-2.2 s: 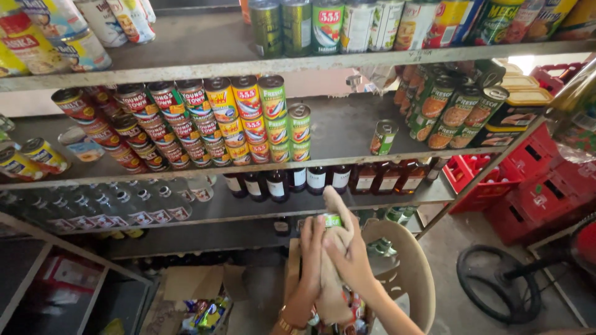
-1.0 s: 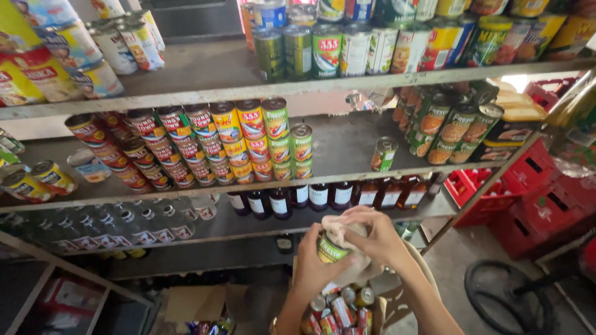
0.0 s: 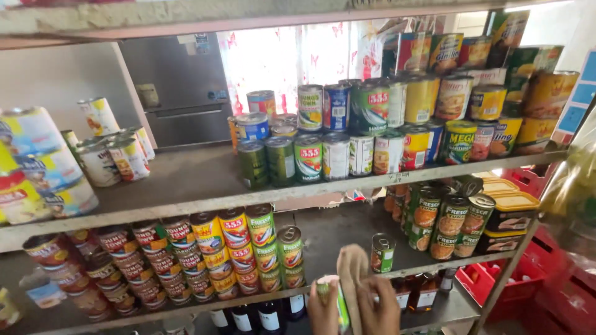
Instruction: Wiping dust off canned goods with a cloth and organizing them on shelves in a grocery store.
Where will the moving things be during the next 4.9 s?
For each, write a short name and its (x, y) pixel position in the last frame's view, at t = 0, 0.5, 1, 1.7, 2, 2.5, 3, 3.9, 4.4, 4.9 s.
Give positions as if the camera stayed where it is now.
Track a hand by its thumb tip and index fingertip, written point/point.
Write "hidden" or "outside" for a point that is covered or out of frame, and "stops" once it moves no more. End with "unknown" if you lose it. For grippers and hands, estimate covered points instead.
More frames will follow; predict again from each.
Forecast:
beige cloth: (354, 279) (353, 259) (363, 268) (355, 269) stops
light green Fresca sardines can: (333, 302) (327, 272) (314, 238) (297, 216) (300, 216) (300, 216) (300, 216) (300, 213) (297, 212) (280, 215)
stack of three green Fresca sardines cans: (266, 255) (266, 255) (266, 255) (266, 255) (266, 255) (281, 249) (281, 244) (282, 232) (280, 230) hidden
stack of two green Fresca sardines cans: (292, 259) (292, 259) (292, 259) (292, 259) (292, 259) (303, 256) (303, 255) (303, 253) (300, 251) (285, 256)
left hand: (335, 283)/(331, 278) (340, 272)/(324, 258) (328, 248)/(302, 225) (292, 251)/(287, 238) (289, 264)/(284, 250) (288, 275)/(271, 261) (290, 272)/(274, 259) (290, 258)/(279, 249) (293, 265)/(281, 251) (290, 271)/(275, 264)
right hand: (360, 290)/(367, 276) (342, 282)/(336, 262) (318, 258)/(320, 232) (299, 231)/(302, 210) (300, 249)/(310, 219) (300, 274)/(311, 251) (301, 273)/(312, 251) (300, 274)/(311, 250) (298, 271)/(308, 250) (288, 272)/(292, 253)

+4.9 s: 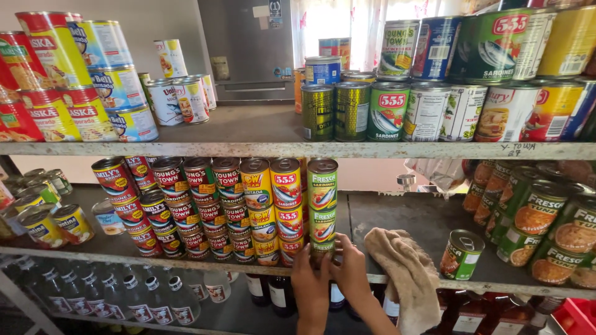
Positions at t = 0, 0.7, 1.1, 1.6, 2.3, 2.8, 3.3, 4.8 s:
beige cloth: (406, 273) (406, 273) (406, 273) (406, 273) (479, 310) (474, 255) (392, 331) outside
dark green Fresca tuna can: (461, 255) (461, 255) (461, 255) (461, 255) (457, 240) (461, 266) outside outside
left hand: (326, 255)/(309, 244) (328, 260)/(306, 245) (325, 257)/(305, 244) (332, 255)/(316, 252) (458, 249)/(433, 218) (448, 228)/(450, 217) outside/(385, 310) outside
right hand: (324, 255)/(331, 234) (338, 242)/(340, 224) (334, 240)/(334, 225) (356, 250)/(358, 234) (509, 280)/(505, 281) (487, 271)/(489, 255) outside/(406, 330) outside

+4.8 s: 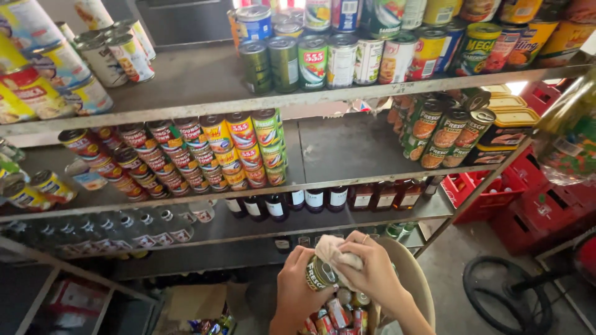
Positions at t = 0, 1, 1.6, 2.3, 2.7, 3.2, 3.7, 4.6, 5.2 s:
beige cloth: (337, 255) (353, 255) (333, 251) (321, 249) (358, 248) (341, 264) (340, 263) (335, 244) (342, 240)
dark green Fresca tuna can: (321, 274) (318, 266) (310, 250) (309, 261) (311, 255) (328, 254) (322, 256) (328, 268) (330, 266)
left hand: (336, 281)/(322, 254) (326, 262)/(314, 247) (293, 236)/(314, 232) (294, 244)/(318, 238) (287, 238)/(307, 240) (304, 241)/(320, 234) (307, 243)/(321, 239) (312, 248)/(320, 245) (321, 252)/(324, 250)
right hand: (335, 265)/(337, 252) (348, 235)/(350, 223) (340, 269)/(335, 251) (327, 266)/(317, 257) (360, 236)/(354, 231) (336, 234)/(330, 220) (333, 239)/(328, 224) (338, 238)/(336, 225) (347, 237)/(345, 234)

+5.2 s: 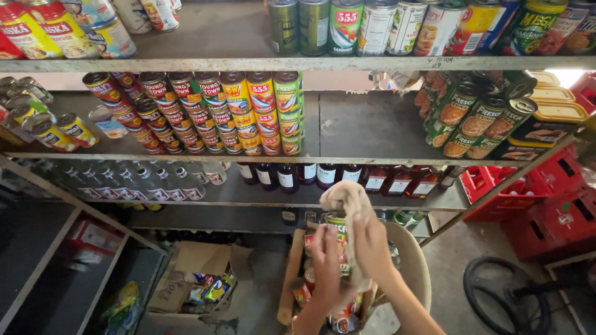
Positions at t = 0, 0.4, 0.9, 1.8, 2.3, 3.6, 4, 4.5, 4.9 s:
beige cloth: (352, 219) (348, 232) (347, 234) (351, 245) (345, 249) (330, 232) (349, 245) (338, 247) (327, 233)
dark green Fresca tuna can: (337, 242) (336, 252) (343, 251) (334, 254) (329, 254) (324, 249) (318, 233) (316, 234) (312, 229)
left hand: (329, 228)/(333, 226) (319, 226)/(333, 229) (361, 254)/(348, 233) (361, 263)/(341, 237) (352, 264)/(337, 235) (302, 218)/(322, 215) (299, 215)/(324, 212) (300, 220)/(323, 221) (306, 213)/(328, 212)
right hand: (358, 216)/(356, 213) (354, 233)/(358, 211) (355, 235)/(347, 224) (362, 258)/(358, 246) (352, 254)/(355, 245) (340, 237)/(336, 215) (355, 234)/(353, 222) (344, 255)/(337, 242) (343, 256)/(329, 247)

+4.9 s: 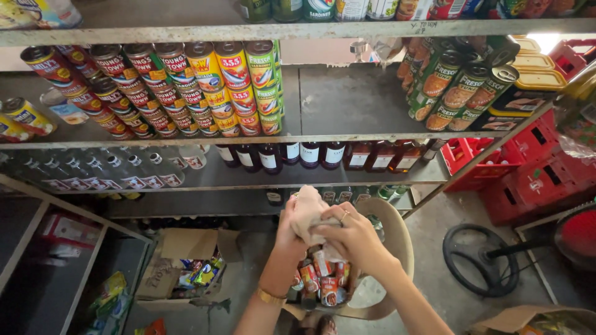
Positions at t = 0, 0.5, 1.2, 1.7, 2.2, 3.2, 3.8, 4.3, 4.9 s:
beige cloth: (312, 216) (302, 195) (340, 237) (342, 223) (333, 185) (318, 182) (313, 182) (396, 169) (473, 131)
dark green Fresca tuna can: (298, 212) (304, 216) (313, 221) (314, 196) (314, 132) (296, 118) (290, 118) (293, 123) (293, 123)
left hand: (291, 196)/(314, 194) (300, 199)/(322, 201) (305, 230)/(296, 197) (309, 185)/(309, 181) (317, 140)/(304, 116) (295, 139)/(287, 123) (292, 144)/(282, 126) (377, 133)/(380, 126) (472, 82)/(479, 70)
right hand: (329, 238)/(315, 230) (317, 229)/(313, 197) (334, 208)/(338, 199) (332, 197)/(332, 192) (323, 153)/(327, 134) (305, 150)/(309, 119) (301, 153)/(303, 122) (406, 134)/(412, 117) (498, 88)/(521, 72)

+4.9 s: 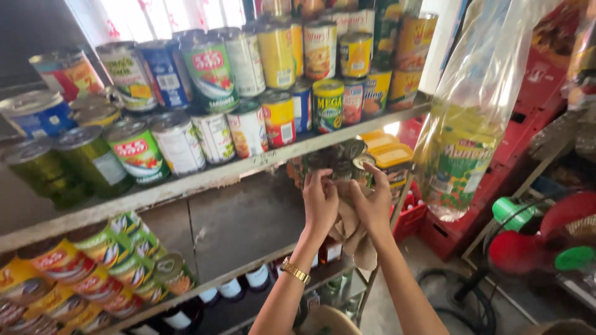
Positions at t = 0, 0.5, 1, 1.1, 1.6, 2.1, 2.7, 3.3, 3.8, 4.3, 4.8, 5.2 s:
beige cloth: (352, 228) (349, 196) (352, 232) (346, 265) outside outside outside outside outside outside outside outside
dark green Fresca tuna can: (348, 152) (347, 143) (339, 177) (320, 213) hidden hidden outside outside outside outside outside outside
left hand: (329, 184)/(330, 172) (334, 152)/(336, 136) (323, 195)/(327, 156) (307, 223)/(309, 188) outside outside outside outside outside outside outside outside
right hand: (353, 183)/(363, 165) (335, 151)/(359, 133) (340, 191)/(366, 164) (324, 229)/(341, 194) outside outside outside outside outside outside outside outside

